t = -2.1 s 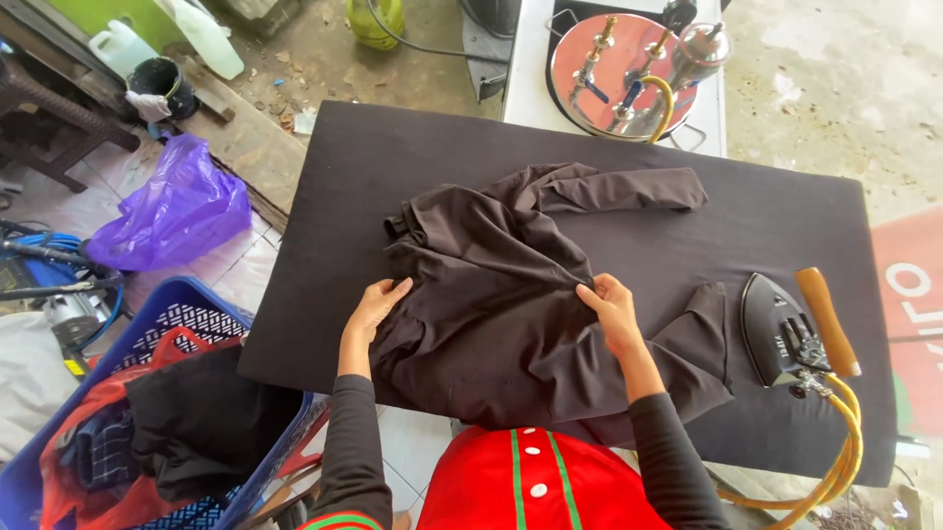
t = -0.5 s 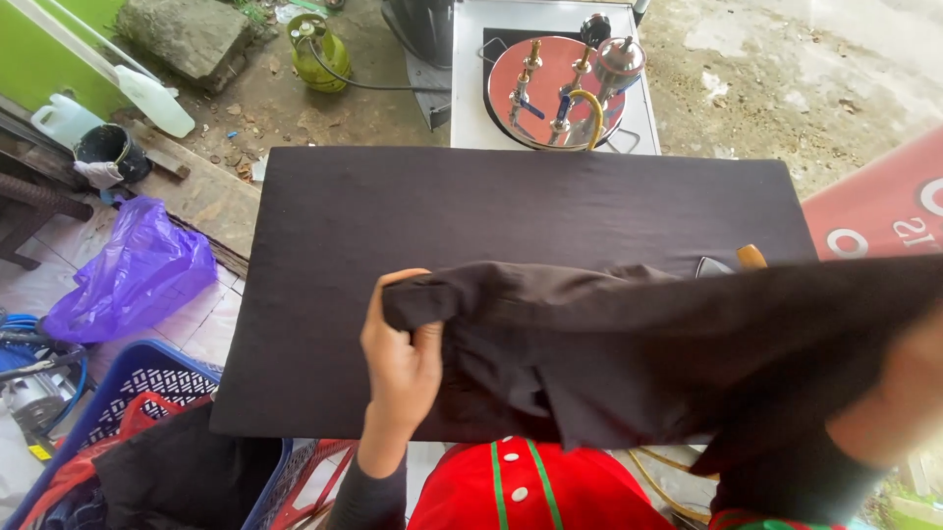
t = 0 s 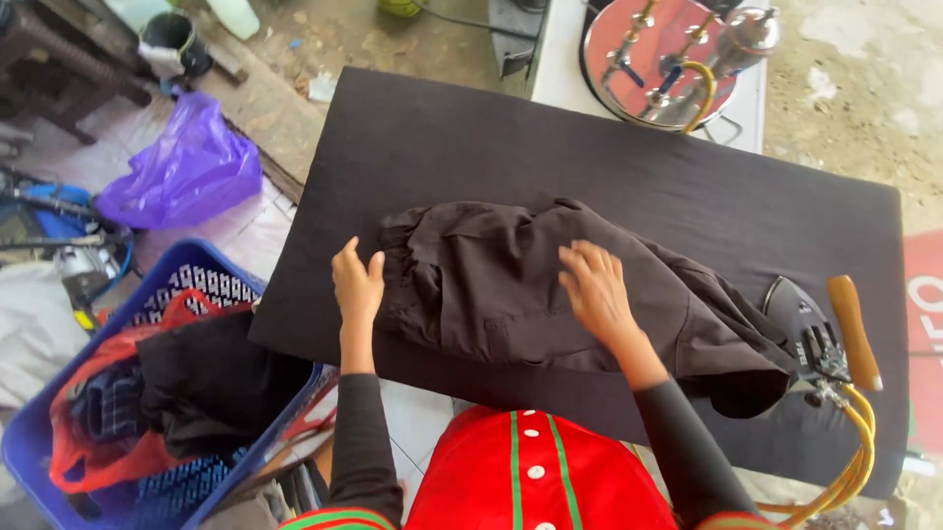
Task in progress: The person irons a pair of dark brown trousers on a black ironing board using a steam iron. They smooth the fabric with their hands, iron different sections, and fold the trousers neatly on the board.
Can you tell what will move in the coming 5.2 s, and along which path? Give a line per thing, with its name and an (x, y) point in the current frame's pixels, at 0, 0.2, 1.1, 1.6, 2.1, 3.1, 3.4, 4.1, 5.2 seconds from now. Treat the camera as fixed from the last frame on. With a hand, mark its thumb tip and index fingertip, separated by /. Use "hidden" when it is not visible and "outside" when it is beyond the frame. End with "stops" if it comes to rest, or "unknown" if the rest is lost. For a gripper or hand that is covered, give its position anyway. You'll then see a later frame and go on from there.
dark brown trousers: (567, 294) (567, 294) (576, 280) (579, 293) (558, 289) (536, 294) (533, 301) (515, 282) (565, 299)
left hand: (379, 258)/(358, 246) (384, 308)/(364, 306) (385, 252)/(385, 258) (379, 298)/(378, 304) (382, 280)/(371, 281) (395, 294)/(384, 272) (437, 297)/(420, 270) stops
right hand: (562, 280)/(564, 254) (580, 368)/(583, 333) (691, 319)/(676, 313) (650, 366)/(639, 361) (536, 346)/(528, 331) (516, 359)/(515, 346) (712, 398)/(674, 394) (623, 325)/(624, 312) (833, 359)/(852, 361)

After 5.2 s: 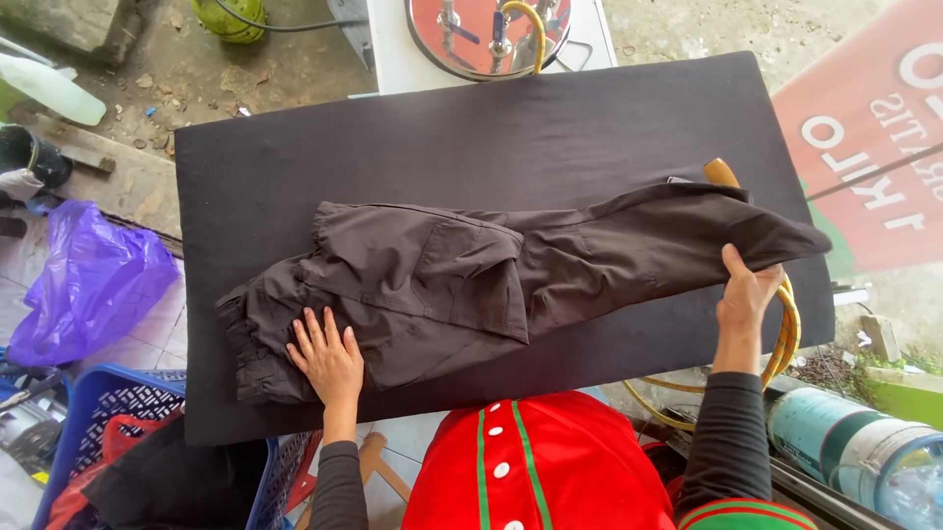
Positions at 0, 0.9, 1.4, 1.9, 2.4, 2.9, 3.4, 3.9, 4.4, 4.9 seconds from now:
dark brown trousers: (479, 280) (459, 283) (459, 283) (471, 285) (484, 282) (493, 280) (494, 285) (481, 282) (481, 282) (480, 292)
black steam iron with wooden handle: (713, 180) (710, 180) (728, 150) stops
left hand: (349, 329)/(325, 307) (349, 329)/(328, 308) (351, 327)/(329, 304) (425, 323)/(430, 311) (575, 317)/(566, 304) (571, 209)/(566, 207) (593, 285)/(593, 256) (414, 326)/(407, 308) (450, 307)/(441, 303) (473, 256)/(476, 258)
right hand: (725, 245)/(743, 240) (737, 134)/(741, 130) (683, 175)/(719, 157) (764, 246)/(763, 239) (596, 270)/(599, 243) (592, 312)/(599, 279) (655, 257)/(668, 230) (554, 275)/(560, 242) stops

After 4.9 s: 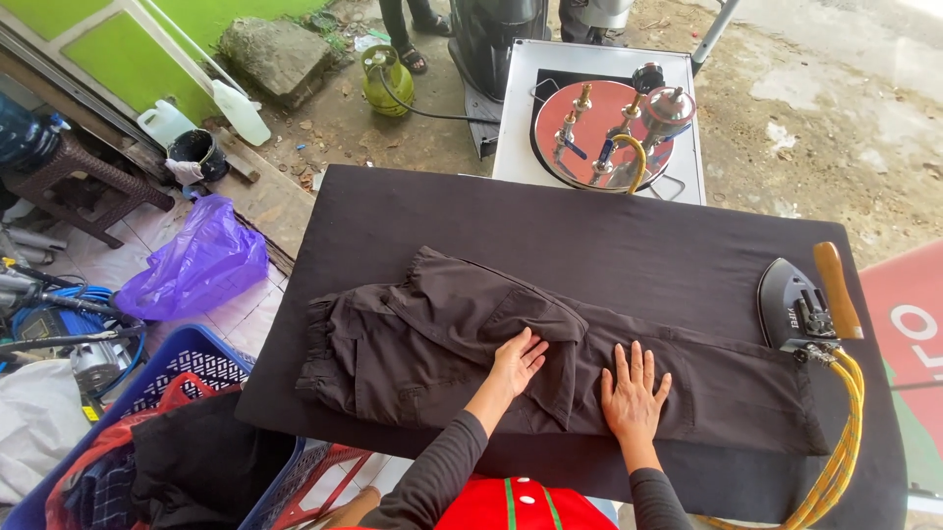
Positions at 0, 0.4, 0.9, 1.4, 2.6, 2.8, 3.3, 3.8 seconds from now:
dark brown trousers: (530, 361) (532, 363) (527, 353) (529, 356) (545, 352) stops
left hand: (531, 329)/(532, 332) (502, 364)/(500, 341) (496, 364)/(483, 336) (447, 364)/(447, 342) (489, 298)/(496, 287) (497, 285)/(499, 277) (494, 280)/(497, 267) (539, 372)/(535, 343)
right hand: (604, 371)/(619, 343) (605, 368)/(620, 341) (547, 366)/(558, 341) (471, 365)/(472, 337) (746, 373)/(751, 360) (751, 402)/(764, 387) (771, 368)/(770, 345) (753, 403)/(799, 414)

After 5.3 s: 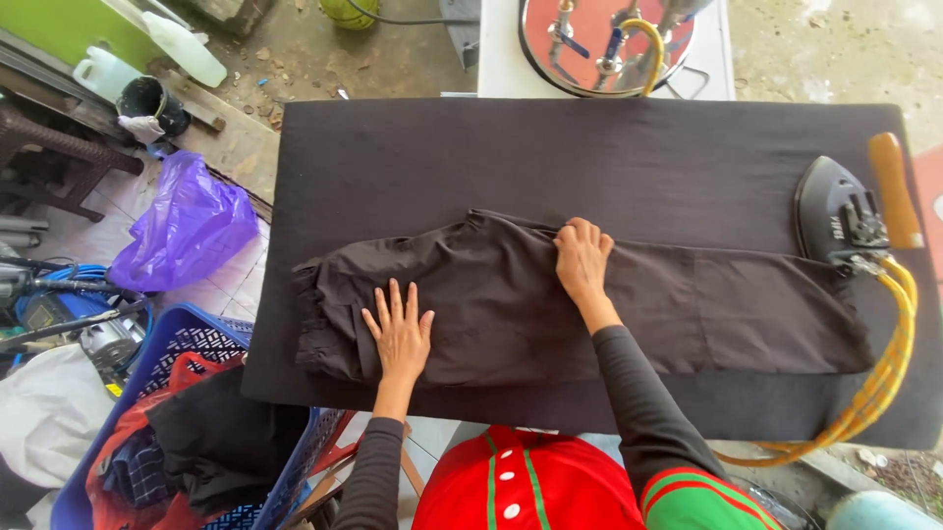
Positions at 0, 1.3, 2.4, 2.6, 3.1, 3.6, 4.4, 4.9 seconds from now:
dark brown trousers: (560, 302) (543, 297) (527, 309) (530, 311) (521, 319) (524, 309) (538, 303) (521, 320)
left hand: (430, 312)/(412, 286) (321, 269)/(310, 280) (284, 334)/(296, 340) (352, 330)/(364, 327) (351, 314)/(371, 305) (298, 324)/(339, 310) (330, 331)/(313, 330) (293, 337)/(281, 339)
right hand: (554, 243)/(561, 240) (502, 202)/(508, 209) (340, 362)/(325, 318) (348, 339)/(332, 312) (332, 363)/(312, 330) (444, 277)/(454, 247) (494, 239)/(508, 219) (724, 360)/(745, 344)

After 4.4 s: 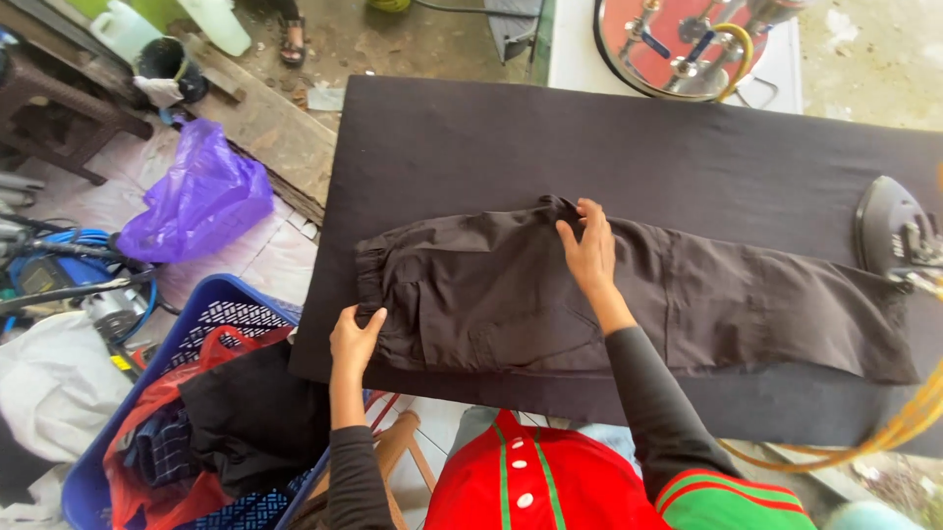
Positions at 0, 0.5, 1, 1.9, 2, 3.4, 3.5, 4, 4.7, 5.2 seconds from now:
dark brown trousers: (604, 294) (583, 311) (558, 312) (602, 311) (597, 307) (577, 310) (573, 313) (579, 318) (593, 311) (604, 309)
left hand: (383, 310)/(361, 308) (345, 313)/(329, 315) (561, 372)/(561, 355) (553, 284)/(553, 278) (552, 265)/(546, 241) (640, 386)/(641, 361) (641, 385)/(641, 365) (629, 383)/(626, 382) (628, 381)/(625, 383) (564, 265)/(557, 241)
right hand: (563, 226)/(579, 207) (786, 362)/(804, 347) (859, 349)/(871, 367) (642, 242)/(641, 239) (573, 243)/(576, 232) (876, 374)/(866, 386) (876, 366)/(842, 378) (863, 371)/(872, 378) (881, 379)/(921, 380) (615, 245)/(623, 241)

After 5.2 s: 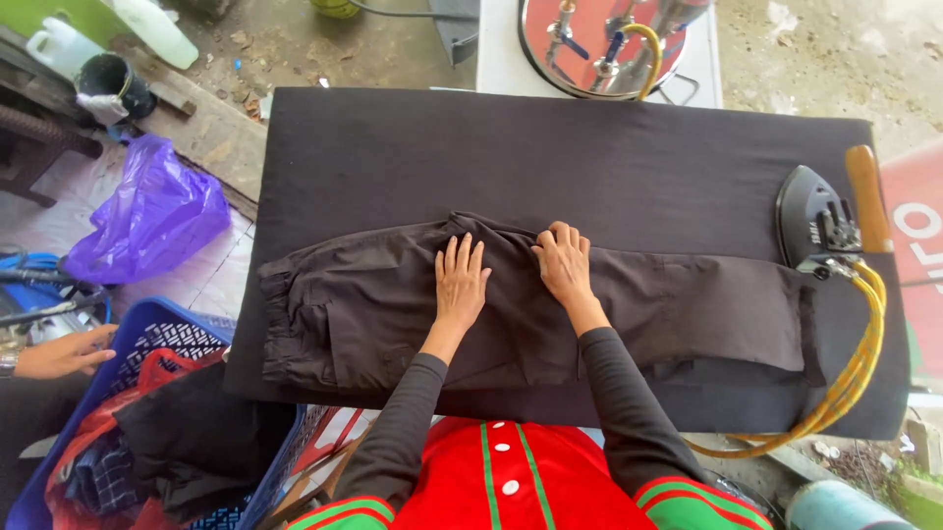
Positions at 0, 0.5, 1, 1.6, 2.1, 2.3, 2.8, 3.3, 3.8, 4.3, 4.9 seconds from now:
left hand: (488, 268)/(481, 244) (469, 261)/(467, 238) (432, 243)/(427, 229) (356, 244)/(360, 243) (401, 251)/(398, 241) (381, 248)/(379, 244) (332, 256)/(336, 255) (397, 269)/(400, 256) (469, 310)/(468, 286) (474, 315)/(462, 290) (477, 316)/(464, 288)
right hand: (539, 245)/(546, 241) (549, 244)/(557, 241) (479, 240)/(481, 218) (493, 261)/(486, 263) (500, 259)/(488, 260) (477, 280)/(466, 245) (467, 290)/(454, 260) (455, 301)/(459, 264) (627, 329)/(636, 306) (786, 338)/(801, 353) (775, 324)/(826, 323)

